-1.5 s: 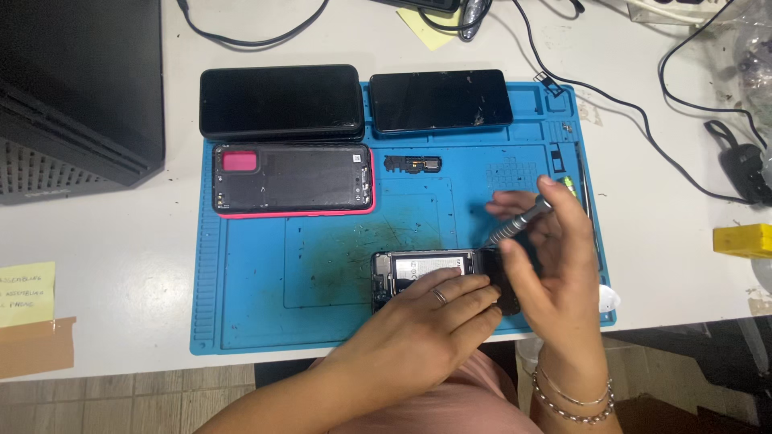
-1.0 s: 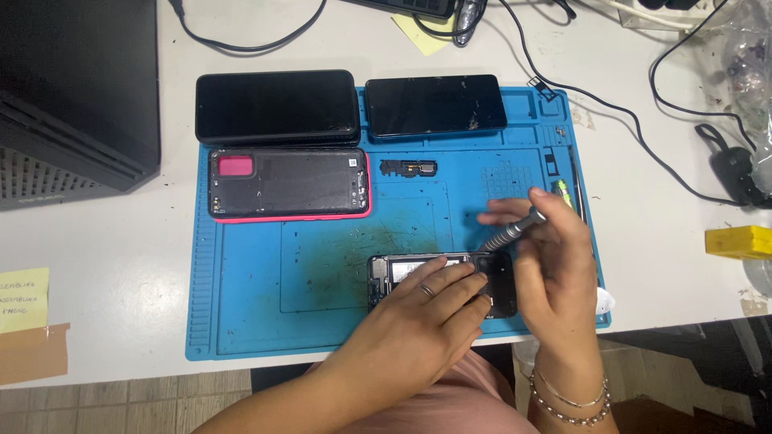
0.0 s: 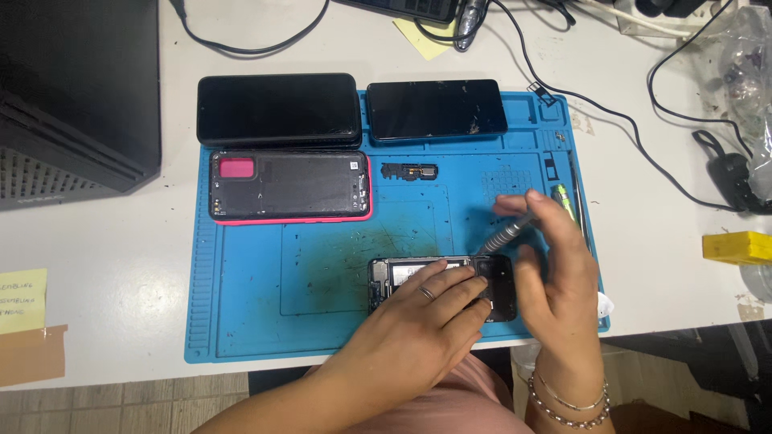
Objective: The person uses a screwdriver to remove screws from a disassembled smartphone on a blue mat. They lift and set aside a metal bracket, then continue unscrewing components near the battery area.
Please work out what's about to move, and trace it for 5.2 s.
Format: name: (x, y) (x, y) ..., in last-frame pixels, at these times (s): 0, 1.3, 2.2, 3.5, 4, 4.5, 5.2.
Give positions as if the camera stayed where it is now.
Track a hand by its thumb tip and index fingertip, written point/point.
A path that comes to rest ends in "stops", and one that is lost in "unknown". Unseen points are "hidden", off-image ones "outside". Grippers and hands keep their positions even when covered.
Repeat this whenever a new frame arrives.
left hand: (480, 331)/(487, 306) (479, 330)/(487, 307) (480, 323)/(486, 307) (479, 326)/(486, 305) (479, 324)/(486, 304) (479, 325)/(487, 304) (474, 317)/(467, 286)
right hand: (511, 249)/(528, 196) (512, 249)/(532, 198) (504, 252)/(543, 204) (501, 250)/(551, 206) (501, 250)/(550, 207) (502, 252)/(553, 209) (487, 244)/(538, 207)

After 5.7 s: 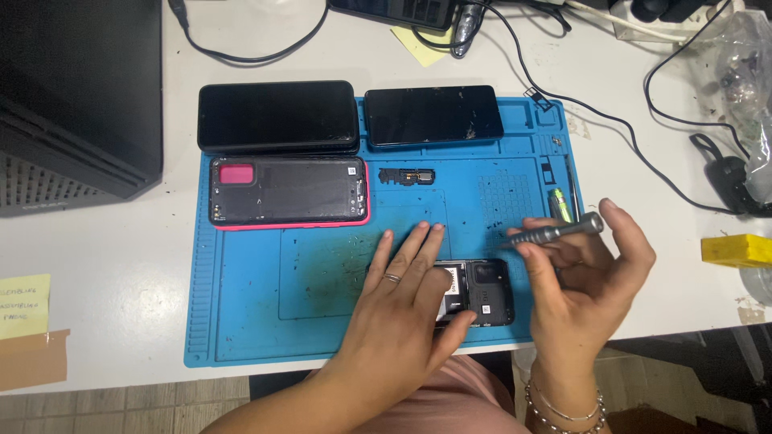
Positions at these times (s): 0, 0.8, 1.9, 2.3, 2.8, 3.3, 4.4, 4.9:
silver precision screwdriver: (551, 233) (573, 234) (574, 256) (568, 260) (562, 265) (554, 270) stops
left hand: (475, 314)/(446, 295) (475, 328)/(478, 301) (483, 323)/(482, 297) (484, 324)/(481, 297) (478, 329)/(479, 300) (479, 329)/(479, 302) stops
right hand: (519, 244)/(598, 208) (543, 243)/(618, 210) (558, 270)/(618, 238) (549, 273)/(603, 240) (537, 284)/(595, 248) (543, 289)/(586, 248) (538, 289)/(592, 249) (548, 288)/(591, 248)

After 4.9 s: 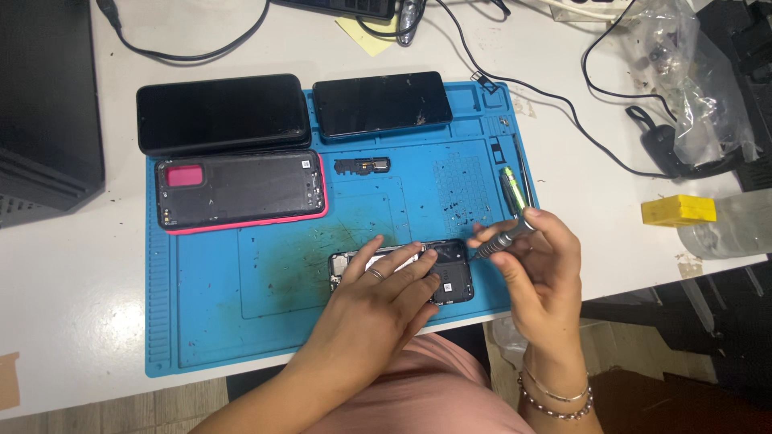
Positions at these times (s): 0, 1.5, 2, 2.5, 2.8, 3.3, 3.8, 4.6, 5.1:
right hand: (496, 257)/(529, 215) (484, 263)/(528, 222) (500, 261)/(530, 224) (483, 269)/(536, 228) (483, 268)/(531, 224) (486, 267)/(535, 228) (496, 267)/(530, 229) (497, 266)/(540, 230) (479, 269)/(533, 226)

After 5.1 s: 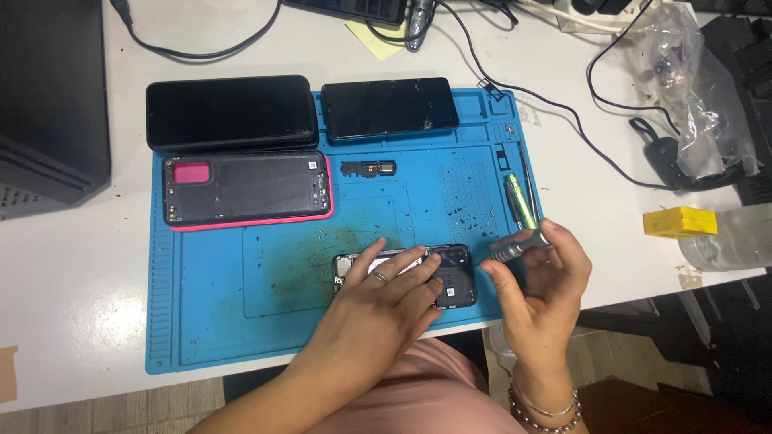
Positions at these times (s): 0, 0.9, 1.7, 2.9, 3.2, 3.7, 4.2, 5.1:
silver precision screwdriver: (513, 248) (500, 253) (507, 251) (512, 253) (511, 268) (502, 280) (531, 273) (516, 270)
left hand: (436, 312)/(440, 286) (434, 313)/(440, 286) (436, 313)/(441, 285) (435, 312)/(440, 286) (437, 312)/(440, 279) (434, 310)/(445, 249) stops
right hand: (483, 273)/(540, 233) (496, 269)/(533, 227) (496, 272)/(538, 229) (506, 269)/(546, 232) (489, 288)/(551, 245) (477, 298)/(540, 257) (508, 283)/(572, 256) (500, 289)/(550, 250)

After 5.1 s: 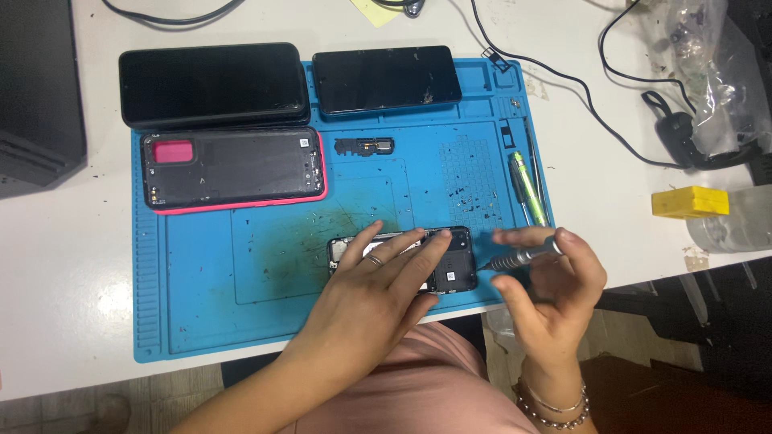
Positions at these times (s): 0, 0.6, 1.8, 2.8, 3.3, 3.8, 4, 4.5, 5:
silver precision screwdriver: (521, 256) (519, 256) (520, 256) (528, 252) (522, 253) (553, 251) (565, 240) (570, 235) (571, 233)
left hand: (433, 295)/(443, 238) (433, 294)/(445, 238) (435, 297)/(446, 240) (437, 298)/(448, 240) (436, 297)/(448, 239) (437, 297)/(449, 244) (458, 298)/(459, 270) (488, 282)/(486, 279) (490, 279)/(493, 272)
right hand: (503, 275)/(558, 235) (500, 272)/(559, 236) (512, 274)/(557, 233) (492, 278)/(562, 235) (507, 277)/(557, 233) (521, 266)/(601, 228) (529, 252)/(619, 219) (537, 243)/(638, 214) (541, 240)/(642, 216)

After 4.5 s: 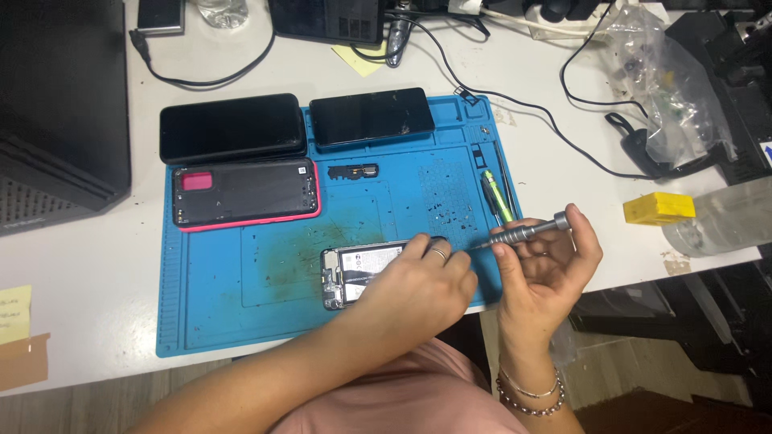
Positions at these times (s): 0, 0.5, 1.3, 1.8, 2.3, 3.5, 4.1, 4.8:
silver precision screwdriver: (523, 233) (525, 232) (533, 233) (534, 234) (533, 233) (501, 260) (491, 261) (481, 266)
left hand: (459, 280)/(458, 278) (462, 278)/(465, 272) (452, 266)/(455, 265) (416, 213)/(410, 214) (391, 194)/(397, 202) (439, 294)/(447, 252) (439, 297)/(442, 251) (437, 297)/(441, 251)
right hand: (498, 243)/(575, 210) (502, 241)/(580, 212) (510, 238)/(592, 214) (508, 239)/(591, 214) (509, 238)/(592, 215) (488, 267)/(540, 226) (480, 273)/(517, 239) (473, 286)/(499, 248)

